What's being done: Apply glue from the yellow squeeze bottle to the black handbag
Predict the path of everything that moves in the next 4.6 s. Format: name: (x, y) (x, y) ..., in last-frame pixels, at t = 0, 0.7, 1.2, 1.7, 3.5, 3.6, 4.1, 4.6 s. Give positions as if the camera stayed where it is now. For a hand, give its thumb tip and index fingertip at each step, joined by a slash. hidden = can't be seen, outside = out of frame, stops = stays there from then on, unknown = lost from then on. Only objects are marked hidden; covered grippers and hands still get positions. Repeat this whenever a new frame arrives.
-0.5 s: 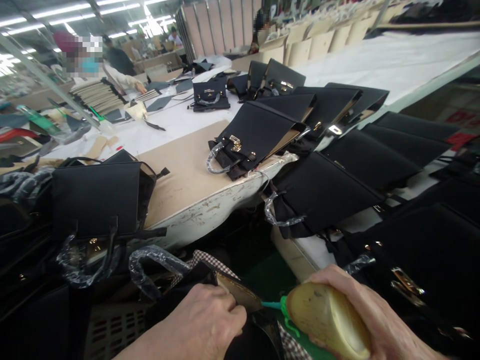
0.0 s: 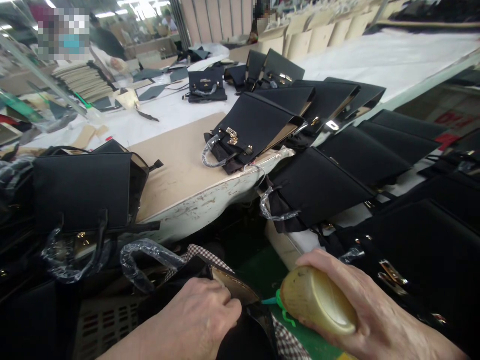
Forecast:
yellow squeeze glue bottle: (315, 301) (309, 299) (306, 290) (310, 290) outside outside (409, 358) outside
black handbag with wrapped handles: (211, 312) (212, 317) (212, 320) (213, 320) (204, 353) (202, 354) (200, 357) outside
left hand: (250, 306)/(245, 319) (247, 310)/(249, 324) (245, 312)/(249, 325) (242, 313)/(248, 329) (214, 279)/(218, 261) (213, 283)/(217, 268) (195, 295)/(205, 289) (185, 344)/(191, 341)
right hand: (327, 298)/(318, 255) (318, 297)/(308, 258) (314, 292)/(308, 251) (316, 291)/(313, 252) (395, 356)/(338, 336) (420, 351)/(357, 325) (460, 343)/(390, 309) outside

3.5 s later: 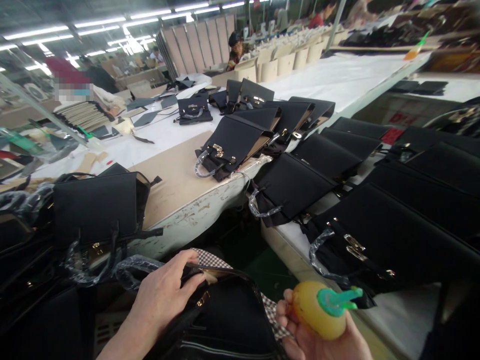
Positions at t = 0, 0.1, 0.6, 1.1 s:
yellow squeeze glue bottle: (321, 308) (332, 297) (353, 284) (358, 309)
black handbag with wrapped handles: (214, 318) (212, 319) (211, 326) (202, 352)
left hand: (217, 262)/(219, 251) (216, 266)/(219, 256) (202, 278)/(210, 276) (198, 307)/(203, 307)
right hand: (345, 285)/(310, 284) (359, 278)/(321, 272) (379, 265)/(341, 257) (401, 284)/(343, 278)

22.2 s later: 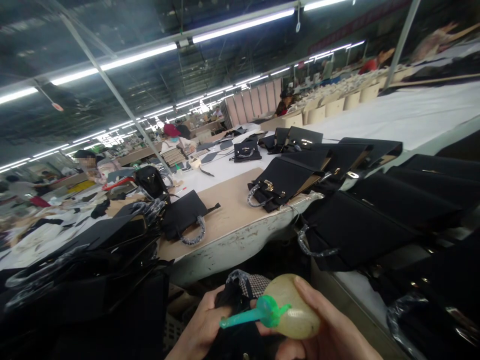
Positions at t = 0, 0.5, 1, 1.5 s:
yellow squeeze glue bottle: (287, 308) (283, 326) (323, 312) (351, 313)
black handbag with wrapped handles: (236, 330) (226, 332) (234, 337) (228, 338)
left hand: (278, 300)/(276, 291) (255, 305)/(258, 296) (257, 311)/(248, 308) (255, 295)/(251, 292)
right hand: (309, 268)/(282, 292) (308, 279)/(284, 296) (348, 277)/(331, 296) (372, 293)/(356, 264)

